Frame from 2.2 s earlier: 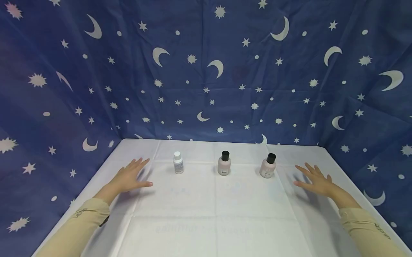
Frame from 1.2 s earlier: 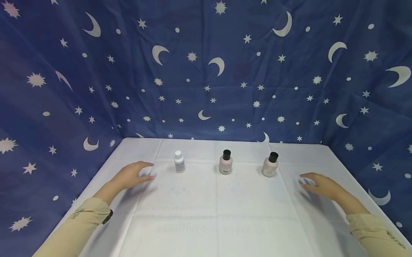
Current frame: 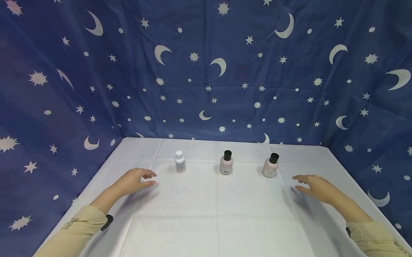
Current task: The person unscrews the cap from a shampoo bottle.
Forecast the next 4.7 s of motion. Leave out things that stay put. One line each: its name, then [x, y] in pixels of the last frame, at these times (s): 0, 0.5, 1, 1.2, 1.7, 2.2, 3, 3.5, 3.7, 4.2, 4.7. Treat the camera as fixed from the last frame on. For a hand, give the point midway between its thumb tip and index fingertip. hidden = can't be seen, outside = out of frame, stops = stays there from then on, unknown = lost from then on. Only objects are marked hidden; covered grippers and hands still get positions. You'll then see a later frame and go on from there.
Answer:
left hand: [155, 180] [156, 177] [159, 174] [159, 171] [164, 166] [166, 162] [171, 155] [173, 154] [175, 153] [178, 152] [180, 152]
right hand: [294, 185] [287, 183] [273, 183] [267, 180] [254, 178] [243, 178] [219, 184] [205, 182] [201, 180] [193, 177] [187, 170]

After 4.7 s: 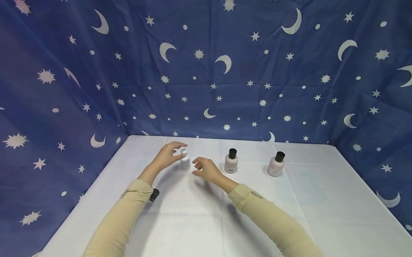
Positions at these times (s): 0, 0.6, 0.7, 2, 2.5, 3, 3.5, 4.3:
small white shampoo bottle: [185, 163] [185, 163] [185, 163] [186, 164] [188, 166] [194, 169] [197, 173] [212, 176]
white bottle cap: [184, 152] [184, 153] [184, 153] [186, 154] [187, 155] [193, 158] [196, 160] [210, 164]
left hand: [185, 150] [186, 152] [186, 152] [187, 153] [189, 155] [194, 158] [199, 161] [213, 167]
right hand: [192, 168] [187, 163] [186, 162] [185, 161] [187, 165] [192, 168] [195, 172] [210, 175]

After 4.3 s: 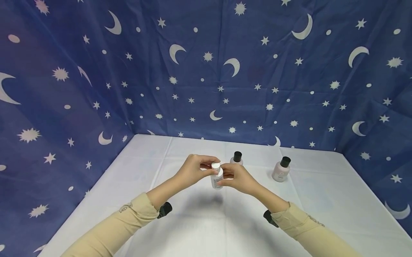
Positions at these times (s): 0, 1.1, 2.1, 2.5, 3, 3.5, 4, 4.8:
small white shampoo bottle: [217, 178] [229, 184] [229, 169] [232, 161] [231, 164] [230, 169] [231, 171] [231, 173]
white bottle cap: [216, 166] [228, 168] [228, 154] [229, 148] [229, 149] [229, 155] stops
left hand: [219, 168] [229, 166] [232, 154] [233, 148] [233, 145] [232, 152] [230, 158] [231, 159]
right hand: [215, 177] [225, 183] [224, 166] [226, 159] [227, 163] [226, 167] [226, 170] [226, 173]

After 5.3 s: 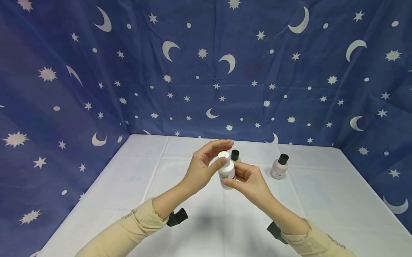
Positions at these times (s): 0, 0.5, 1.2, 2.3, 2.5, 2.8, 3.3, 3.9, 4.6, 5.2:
white bottle cap: [223, 157] [225, 165] [226, 166] [225, 162] [225, 163] [226, 165] [227, 166] [226, 162] stops
left hand: [228, 150] [228, 159] [228, 169] [226, 152] [225, 151] [229, 161] [230, 166] [231, 165] [228, 156] [230, 162]

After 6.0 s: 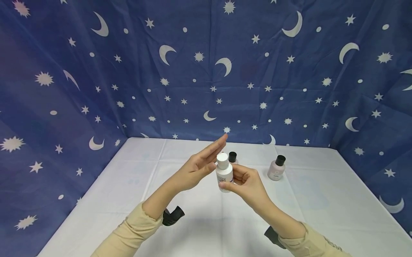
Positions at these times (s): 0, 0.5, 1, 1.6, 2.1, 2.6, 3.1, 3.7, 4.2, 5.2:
white bottle cap: [222, 160] [223, 159] [222, 160] [223, 158] [223, 159] [222, 157] [220, 158] [217, 159] [212, 162] [194, 171]
left hand: [221, 150] [224, 155] [222, 159] [223, 151] [225, 157] [224, 156] [225, 158] [220, 159] [214, 164] [199, 172]

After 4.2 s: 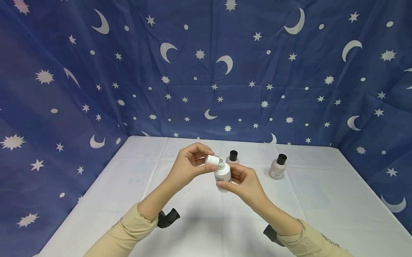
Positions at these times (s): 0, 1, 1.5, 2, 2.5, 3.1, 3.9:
small white shampoo bottle: [223, 176] [219, 175] [213, 175] [208, 173] [201, 171] [191, 165] [188, 157]
white bottle cap: [213, 161] [195, 170] [182, 172] [176, 176] [177, 181] [173, 182] [179, 191]
left hand: [215, 162] [200, 171] [184, 173] [178, 178] [180, 182] [176, 182] [180, 194]
right hand: [217, 175] [214, 174] [209, 175] [204, 173] [197, 172] [187, 166] [185, 157]

